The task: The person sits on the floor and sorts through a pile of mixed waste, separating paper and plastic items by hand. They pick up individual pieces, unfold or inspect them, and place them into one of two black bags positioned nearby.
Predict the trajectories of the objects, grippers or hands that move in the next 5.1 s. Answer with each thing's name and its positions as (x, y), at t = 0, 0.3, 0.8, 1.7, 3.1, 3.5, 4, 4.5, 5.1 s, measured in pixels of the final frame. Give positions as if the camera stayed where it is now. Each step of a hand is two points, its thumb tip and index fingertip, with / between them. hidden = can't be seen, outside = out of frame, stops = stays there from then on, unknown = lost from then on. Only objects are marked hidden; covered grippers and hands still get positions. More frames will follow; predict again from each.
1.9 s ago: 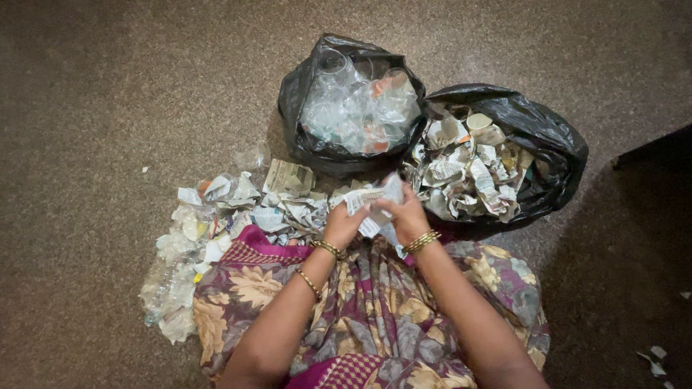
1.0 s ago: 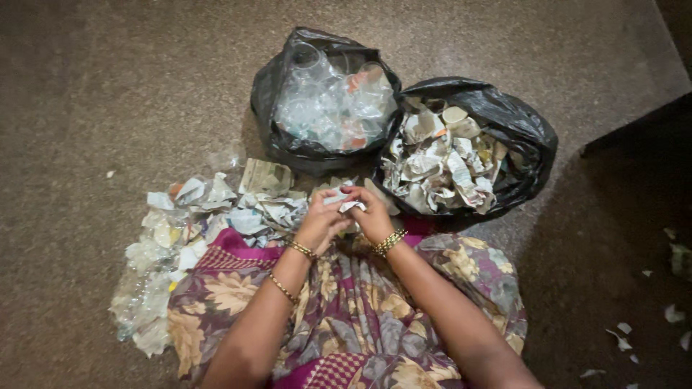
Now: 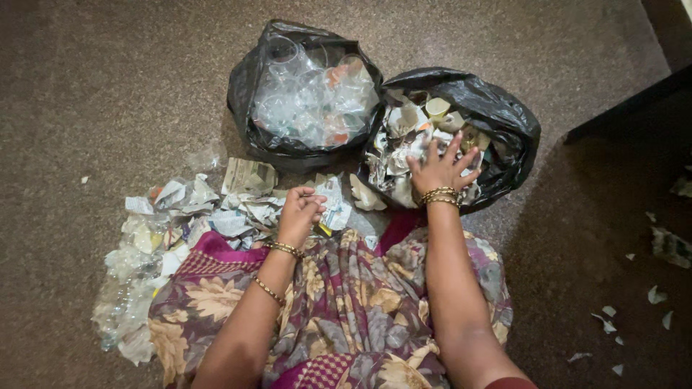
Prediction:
black bag of paper waste: (450, 140) (450, 140) (458, 133) (447, 153) (471, 156) (469, 151) (483, 151) (471, 141) (477, 157)
left hand: (316, 201)/(311, 192) (317, 200)/(312, 192) (317, 201)/(311, 193) (398, 179)/(384, 183) (391, 157)/(369, 158) (383, 174)/(364, 160) (384, 177)/(399, 162) (374, 191)/(358, 150) (356, 279)/(357, 272)
right hand: (408, 160)/(430, 142) (386, 171)/(396, 165) (407, 148)/(410, 147) (456, 174)/(452, 165) (462, 169)/(461, 134) (416, 179)/(407, 154) (461, 174)/(467, 165) (462, 167)/(469, 154) (364, 211)/(362, 202)

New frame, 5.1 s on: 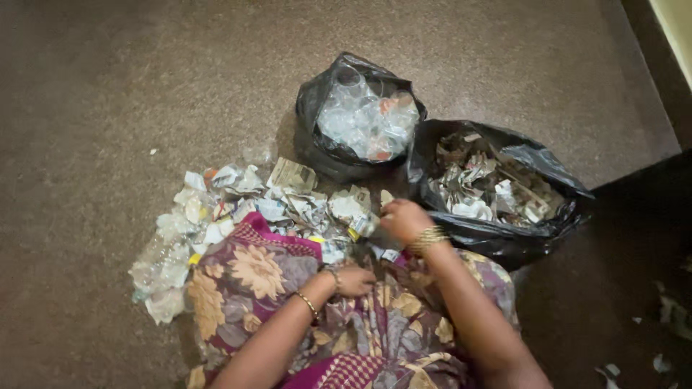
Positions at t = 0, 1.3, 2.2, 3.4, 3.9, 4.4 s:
black bag of paper waste: (497, 189) (496, 175) stops
plain white crumpled paper: hidden hidden (365, 214) (353, 207) (361, 210) (365, 206)
left hand: (370, 287)/(371, 281) (410, 222)/(428, 187) (366, 204)/(367, 196) (329, 182)/(336, 182) (347, 193)/(346, 191) (366, 210)/(362, 187)
right hand: (390, 222)/(388, 215) (488, 128)/(503, 97) (370, 216)/(374, 201) (381, 205)/(384, 193) (375, 212)/(379, 203) (379, 211)/(372, 196)

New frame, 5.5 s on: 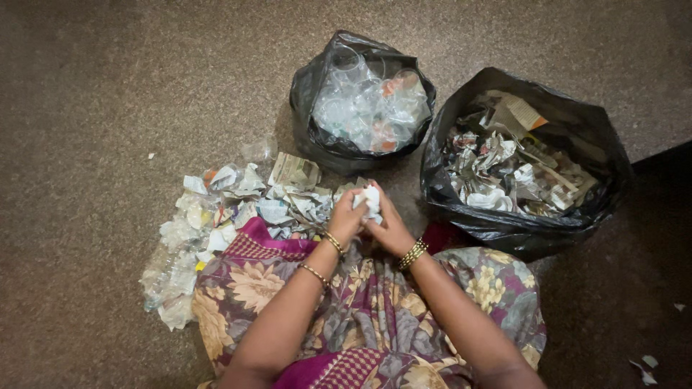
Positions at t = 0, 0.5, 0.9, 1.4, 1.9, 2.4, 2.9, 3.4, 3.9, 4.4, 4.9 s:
plain white crumpled paper: (370, 202) (387, 199) (460, 189) (453, 174) stops
crumpled newspaper piece: hidden hidden (360, 204) (360, 204) (366, 206) (358, 192) (374, 210) (376, 197) (371, 210) (381, 219) (375, 208)
left hand: (368, 204)/(366, 192) (365, 200)/(361, 192) (361, 220)/(360, 202) (346, 203)/(343, 187) (348, 218)/(361, 184) (356, 191)/(351, 180) (370, 208)/(366, 201) (334, 183)/(327, 180) (366, 198)/(356, 206) (386, 220)/(377, 214) (361, 201)/(361, 187)
right hand: (365, 218)/(378, 180) (384, 205)/(376, 194) (445, 183)/(462, 175) (377, 216)/(376, 207) (384, 204)/(379, 197) (377, 203)/(380, 181) (371, 211)/(372, 198) (388, 195)/(383, 187) (367, 213)/(369, 194) (393, 191)/(392, 191) (387, 196)/(376, 189)

